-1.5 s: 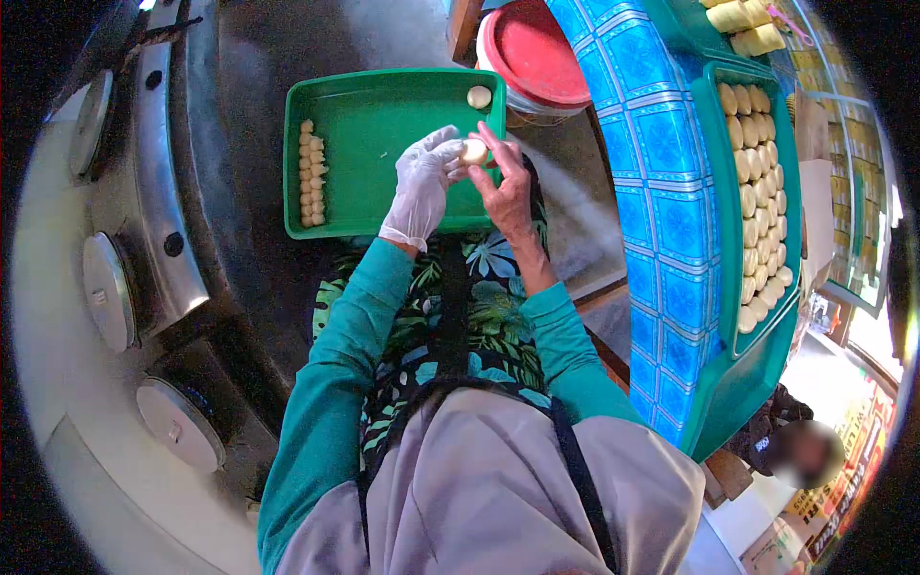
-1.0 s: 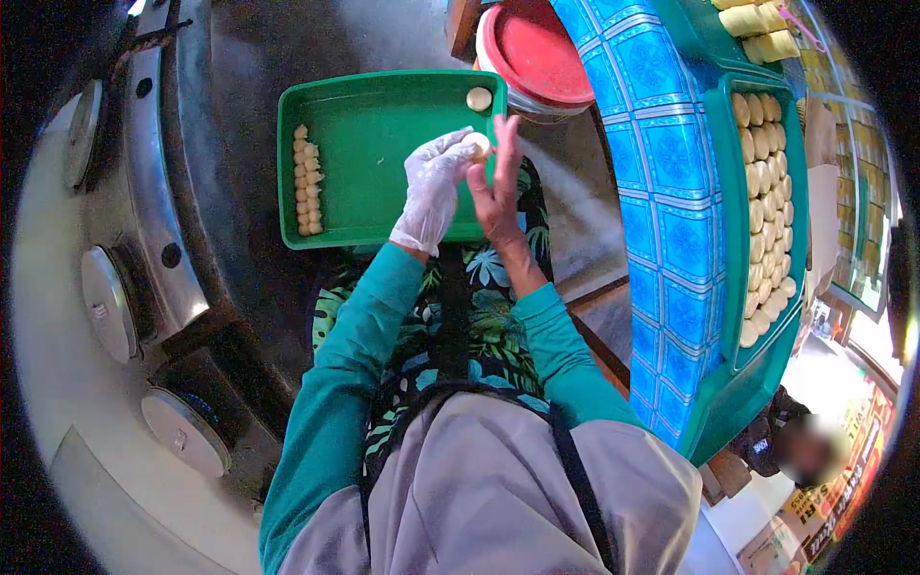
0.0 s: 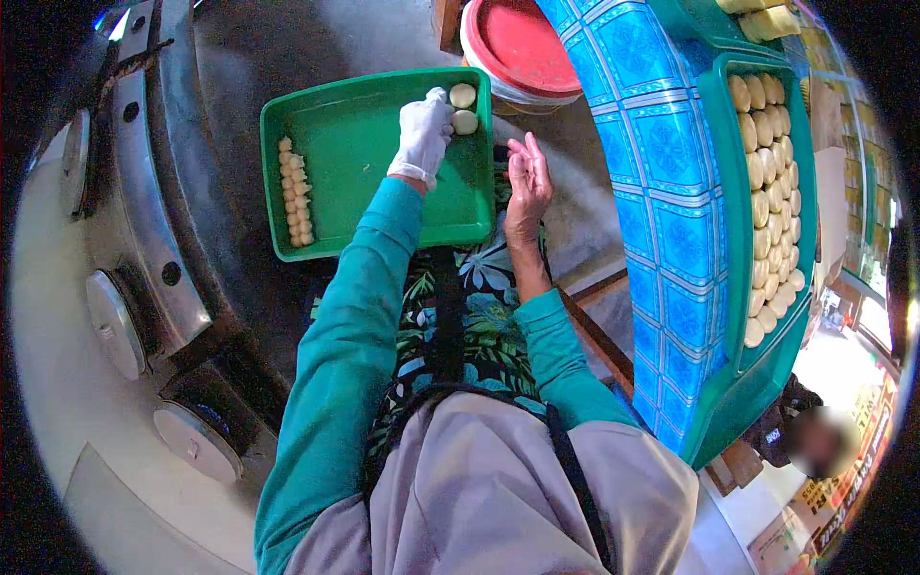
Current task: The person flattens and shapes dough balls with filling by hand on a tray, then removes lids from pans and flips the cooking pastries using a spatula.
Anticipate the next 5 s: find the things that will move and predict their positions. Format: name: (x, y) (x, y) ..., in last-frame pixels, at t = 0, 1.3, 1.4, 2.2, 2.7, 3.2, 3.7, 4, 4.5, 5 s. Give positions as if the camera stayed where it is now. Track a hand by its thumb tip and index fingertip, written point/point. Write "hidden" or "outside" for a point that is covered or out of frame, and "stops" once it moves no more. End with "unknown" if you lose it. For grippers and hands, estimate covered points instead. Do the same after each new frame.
piece of pastry dough: hidden hidden hidden (289, 140) (390, 162) (375, 176) (368, 182) (376, 175) (391, 164) (377, 178)
left hand: (440, 87)/(452, 107) (326, 147)/(353, 143) (272, 228)/(300, 209) (236, 279)/(258, 239) (354, 239)/(336, 203) (385, 208)/(376, 182) (378, 218)/(381, 210) (381, 222)/(383, 211) (413, 197)/(378, 160) (414, 204)/(390, 168)
right hand: (520, 154)/(532, 133) (456, 171)/(454, 158) (426, 179)/(422, 176) (287, 145)/(289, 140) (395, 166)/(387, 159) (354, 122)/(322, 108) (341, 135)/(305, 126) (336, 140)/(296, 132) (424, 163)/(389, 150) (432, 166)/(389, 148)

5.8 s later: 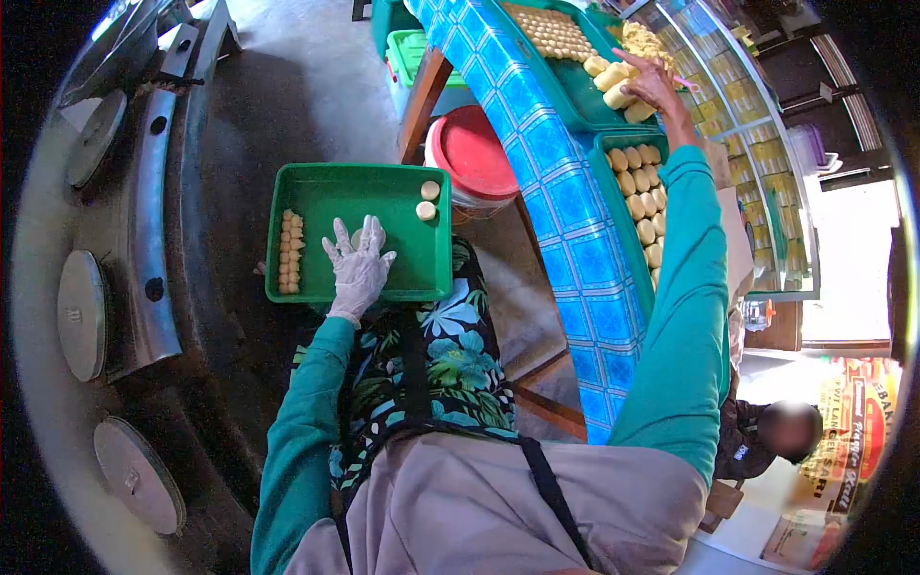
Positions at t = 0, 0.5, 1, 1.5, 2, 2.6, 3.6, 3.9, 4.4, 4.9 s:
piece of pastry dough: (367, 240) (371, 238) (361, 241) (361, 241) (361, 241) (363, 237) (367, 243) (369, 243) (360, 252) (384, 264)
yellow filling disc: hidden hidden hidden (368, 234) (369, 231) (377, 206) stops
left hand: (390, 255)/(373, 222) (381, 257)/(359, 225) (349, 256)/(344, 259) (360, 245)/(354, 251) (355, 244)/(355, 246) (355, 246)/(344, 237) (355, 235)/(359, 231) (363, 236)/(362, 227) (357, 243)/(359, 239) (378, 258)/(382, 249)
right hand: (625, 86)/(614, 51) (621, 73)/(601, 48) (457, 60)/(454, 47) (364, 235)/(353, 220) (368, 230)/(354, 214) (367, 239)/(373, 235) (371, 233)/(374, 233) (381, 226)/(381, 231) (369, 257)/(367, 247) (395, 252)/(385, 250)

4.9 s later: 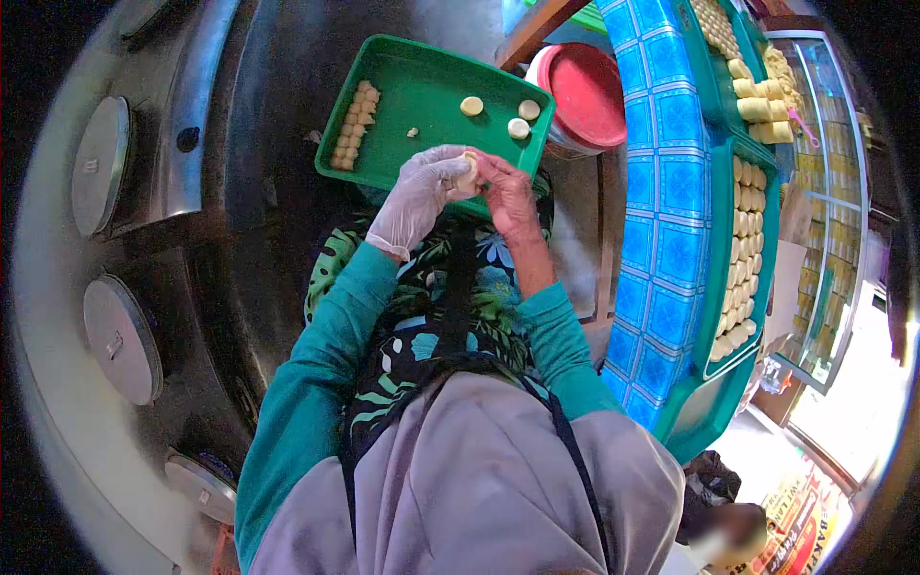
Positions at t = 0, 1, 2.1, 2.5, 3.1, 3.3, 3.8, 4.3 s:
left hand: (463, 160)/(469, 152) (460, 164)/(462, 158) (460, 173)/(469, 169) (465, 165)/(471, 162) (469, 172)/(470, 152) (475, 180)/(473, 146) (461, 167)/(473, 154) (467, 171)/(473, 153)
right hand: (483, 160)/(470, 154) (467, 193)/(472, 157) (476, 183)/(478, 170) (478, 189)/(485, 175) (476, 182)/(480, 164) (486, 177)/(483, 167) (483, 177)/(482, 167) (480, 185)/(487, 164)

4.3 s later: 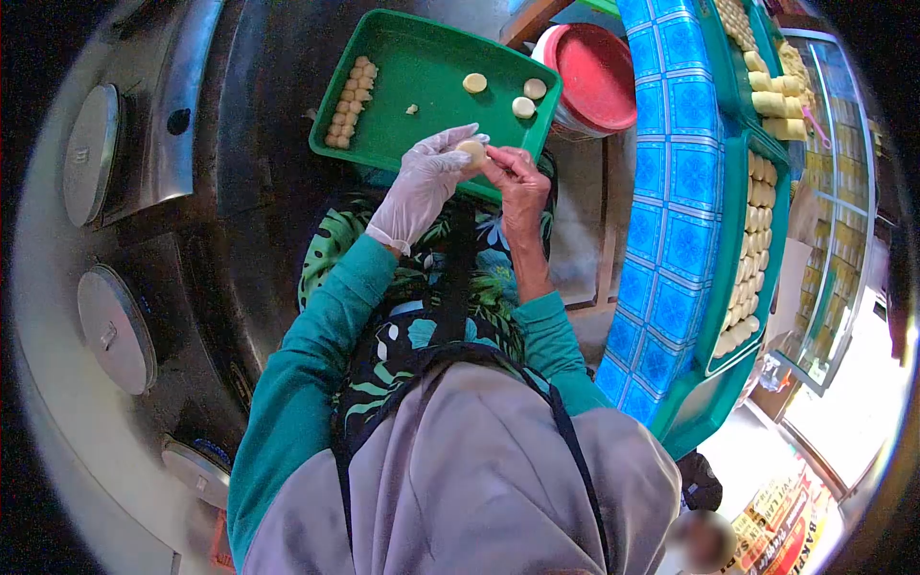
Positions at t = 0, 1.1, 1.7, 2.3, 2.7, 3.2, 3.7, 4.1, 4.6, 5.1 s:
piece of pastry dough: (470, 155) (404, 136) (373, 131) (445, 148) (432, 145) (471, 134) (475, 145) (471, 144) (447, 149) (479, 137)
left hand: (468, 150)/(475, 132) (425, 141)/(421, 130) (379, 129)/(388, 116) (450, 150)/(452, 118) (413, 110)/(443, 101) (458, 129)/(467, 107) (474, 134)/(482, 116) (482, 145)/(473, 115) (420, 111)/(463, 102) (466, 126)/(474, 106)
right hand: (482, 165)/(490, 144) (461, 131)/(461, 129) (434, 111)/(427, 101) (463, 138)/(466, 130) (458, 153)/(446, 126) (522, 151)/(519, 94) (507, 163)/(514, 111) (470, 177)/(508, 116) (477, 193)/(478, 117) (489, 151)/(528, 112)

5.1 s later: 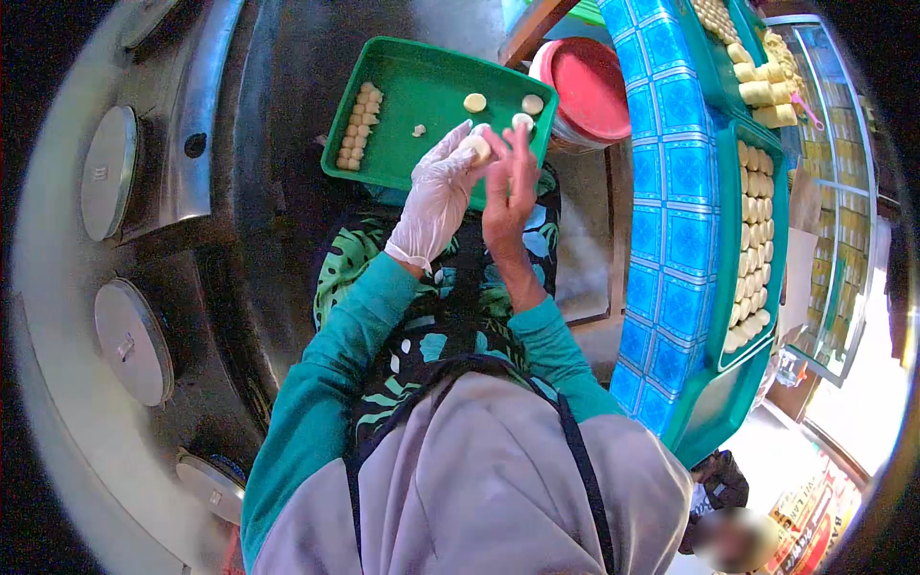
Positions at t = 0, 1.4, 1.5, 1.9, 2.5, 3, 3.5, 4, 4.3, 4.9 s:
piece of pastry dough: (476, 148) (503, 167) (508, 158) (515, 133) stops
flat aluminium pan lid: (108, 172) (108, 172) (108, 172) (108, 172) (108, 172) (108, 172) (108, 172) (77, 203) (91, 130) (96, 101)
left hand: (466, 141)/(473, 123) (496, 155)/(499, 148) (497, 147)/(500, 143) (399, 146)/(411, 165) (401, 174)/(412, 168) (442, 168)/(414, 136) (349, 122)/(376, 130) (178, 386)/(189, 374) (200, 411)/(210, 398) (185, 403)/(196, 384)
right hand: (488, 163)/(522, 124) (497, 172)/(499, 161) (504, 161)/(508, 151) (527, 146)/(520, 135) (506, 151)/(529, 141) (503, 125)/(522, 102) (371, 48)/(368, 43) (85, 206)/(93, 184) (103, 126)/(112, 111) (64, 262)/(67, 255)

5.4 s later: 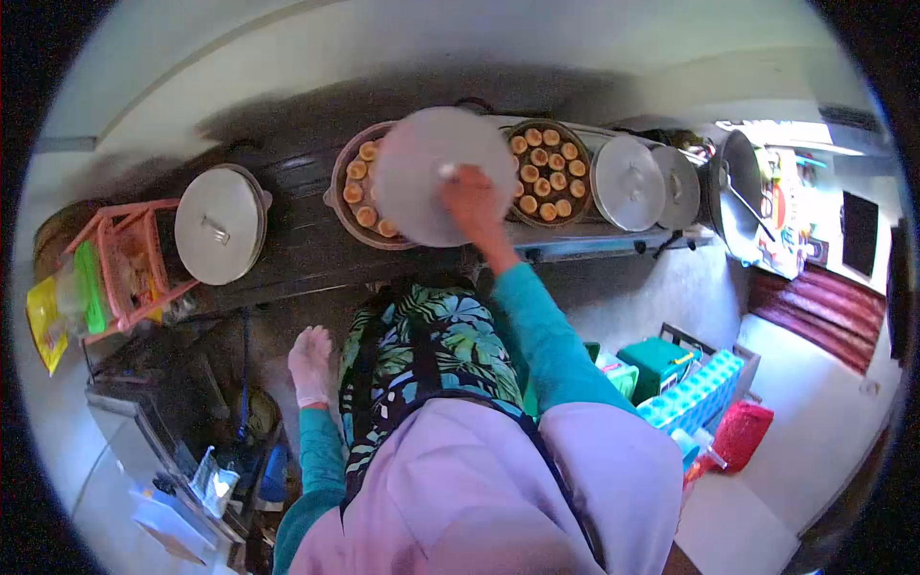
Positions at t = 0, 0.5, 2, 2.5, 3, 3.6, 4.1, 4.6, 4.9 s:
shiny aluminium pan lid: (444, 175) (626, 185) stops
round aluminium pan lid: (218, 226) (218, 226) (281, 193) stops
wooden-handled metal spatula: hidden hidden hidden hidden hidden (480, 563) (479, 558) (527, 467) (332, 357)
left hand: (302, 335)/(309, 327) (302, 333)/(309, 326) (187, 347)/(196, 339) (213, 303)/(225, 299) (248, 299)/(261, 286) (423, 326)/(426, 316) (448, 338)/(444, 334) (457, 406)/(462, 397) (328, 357)/(342, 346)
right hand: (444, 183)/(456, 176) (629, 186)/(635, 193) (282, 198)/(297, 185) (363, 345)/(370, 342) (391, 478)/(391, 479) (472, 563)/(471, 566) (477, 559)/(470, 558) (500, 491)/(509, 481) (348, 387)/(351, 367)

